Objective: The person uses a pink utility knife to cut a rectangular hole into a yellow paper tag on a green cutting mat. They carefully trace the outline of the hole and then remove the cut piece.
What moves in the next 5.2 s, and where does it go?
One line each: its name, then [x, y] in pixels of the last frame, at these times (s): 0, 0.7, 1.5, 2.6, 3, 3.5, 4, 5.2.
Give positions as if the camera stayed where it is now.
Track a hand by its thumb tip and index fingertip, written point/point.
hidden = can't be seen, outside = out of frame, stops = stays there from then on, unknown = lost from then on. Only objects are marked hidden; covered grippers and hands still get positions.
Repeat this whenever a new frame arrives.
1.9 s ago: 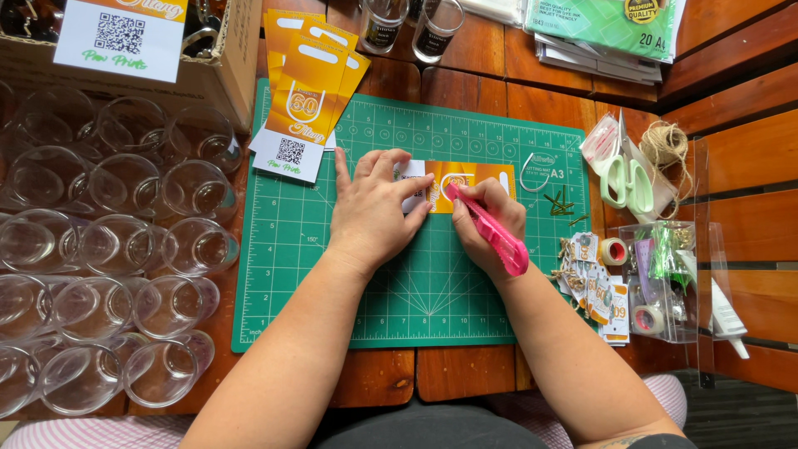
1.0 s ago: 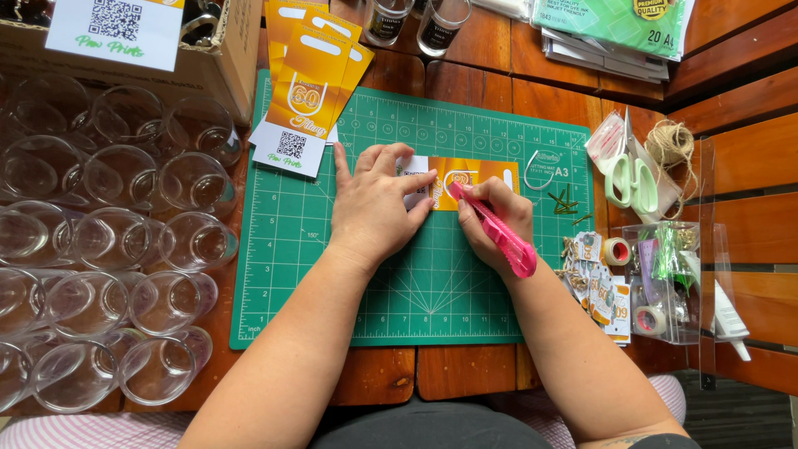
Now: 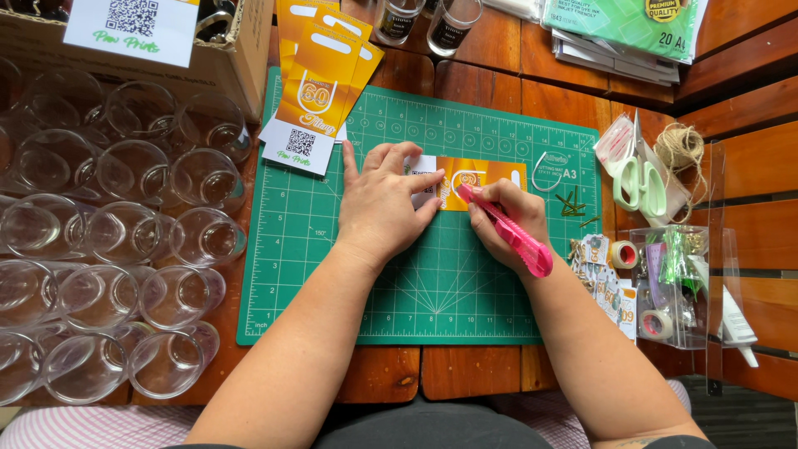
pink utility knife: [507, 229] [511, 229] [518, 222] [522, 222] [536, 201] [521, 211] [490, 229] [485, 235]
left hand: [437, 204]/[441, 179] [437, 204]/[443, 179] [436, 204]/[442, 179] [437, 203]/[441, 178] [437, 205]/[443, 179] [425, 187]/[433, 170] [429, 190]/[437, 169] [430, 192]/[438, 169]
right hand: [472, 207]/[479, 204] [473, 208]/[482, 204] [476, 208]/[484, 203] [479, 211]/[486, 207] [488, 198]/[495, 185] [483, 182]/[490, 174] [454, 200]/[461, 189] [451, 208]/[461, 200]

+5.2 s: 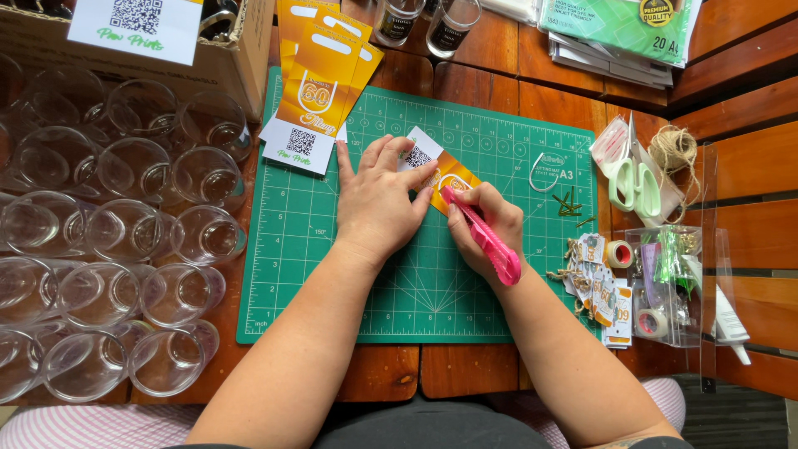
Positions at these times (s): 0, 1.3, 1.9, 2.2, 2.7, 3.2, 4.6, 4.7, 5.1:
pink utility knife: [484, 234] [486, 236] [490, 235] [491, 234] [494, 232] [497, 231] [503, 231] stops
right hand: [450, 208]/[460, 200] [452, 210]/[460, 205] [453, 210]/[462, 206] [454, 212]/[464, 206] [458, 212]/[465, 208] [460, 214]/[467, 209] stops

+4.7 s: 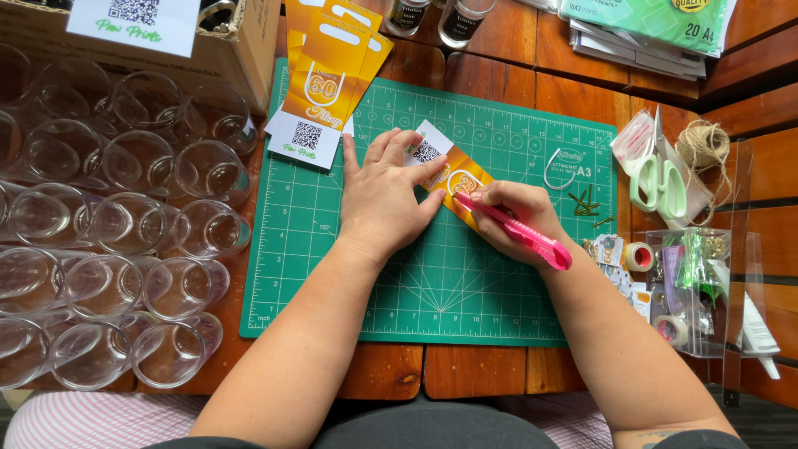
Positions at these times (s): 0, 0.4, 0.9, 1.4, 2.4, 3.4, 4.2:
pink utility knife: [515, 229] [515, 231] [517, 233] [519, 234] [519, 207] [499, 218] [494, 223]
right hand: [473, 214]/[478, 209] [474, 213]/[477, 209] [475, 216]/[479, 213] [477, 217]/[482, 216] [483, 177]/[494, 166] [468, 188]/[476, 175] [467, 193]/[477, 186]

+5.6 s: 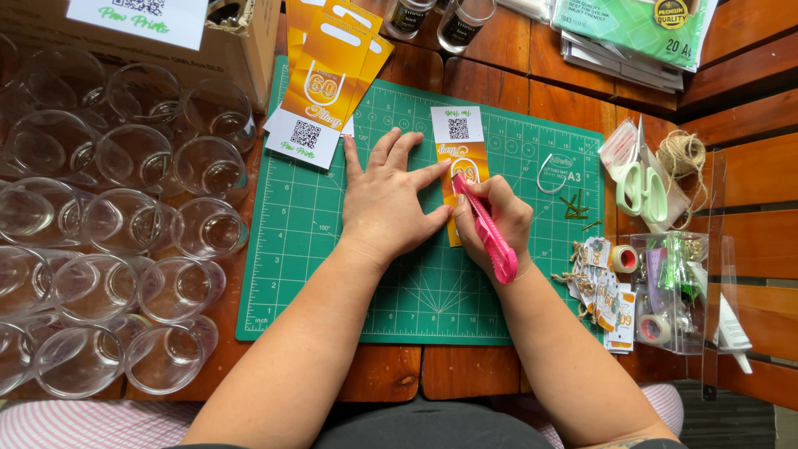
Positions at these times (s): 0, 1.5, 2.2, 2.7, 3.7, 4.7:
pink utility knife: [486, 228] [493, 228] [493, 230] [494, 232] [495, 235] [498, 239]
left hand: [446, 210]/[448, 169] [460, 224]/[450, 165] stops

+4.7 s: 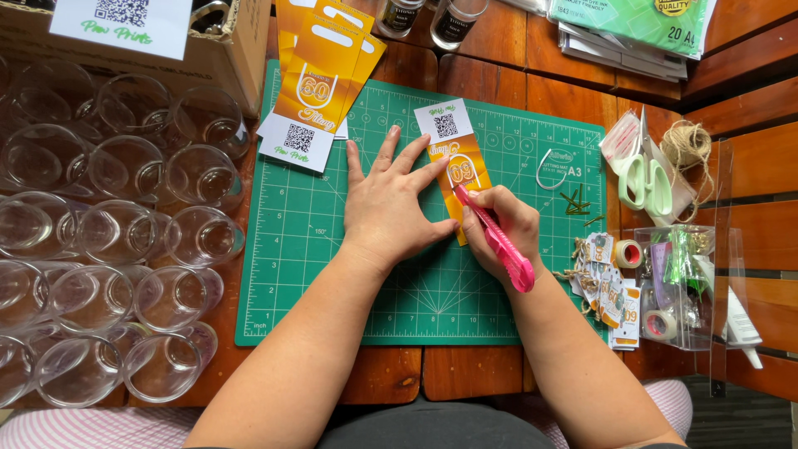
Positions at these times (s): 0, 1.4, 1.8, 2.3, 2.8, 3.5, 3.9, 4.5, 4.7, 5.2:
pink utility knife: [496, 238] [501, 240] [527, 223] [566, 183] [536, 171] [499, 203] [495, 205] stops
left hand: [458, 224]/[448, 162] [458, 223]/[448, 161] [456, 224]/[447, 159] [454, 222]/[457, 180] [453, 209]/[452, 174] [444, 198]/[438, 155] stops
right hand: [465, 207]/[472, 207] [468, 210]/[475, 207] [489, 193]/[497, 188] [526, 160]/[530, 151] [494, 154]/[500, 142] [462, 175]/[469, 167] [460, 176]/[467, 168] [457, 180]/[467, 174] stops

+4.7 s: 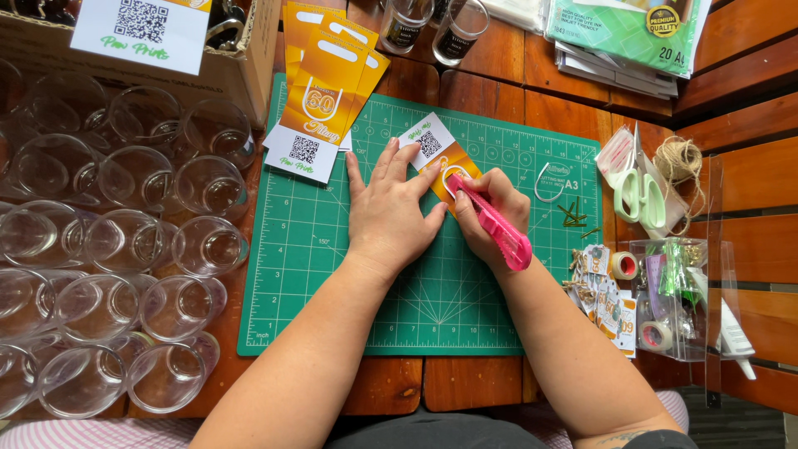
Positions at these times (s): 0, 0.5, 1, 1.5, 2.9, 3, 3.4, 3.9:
pink utility knife: [491, 222] [496, 221] [519, 203] [500, 215] stops
left hand: [444, 208]/[439, 169] [443, 209]/[438, 165] [439, 158]/[438, 138] [454, 172]/[453, 116] stops
right hand: [459, 192]/[469, 186] [461, 191]/[469, 186] [480, 180]/[485, 172] [466, 189]/[474, 189] [461, 192]/[472, 194] stops

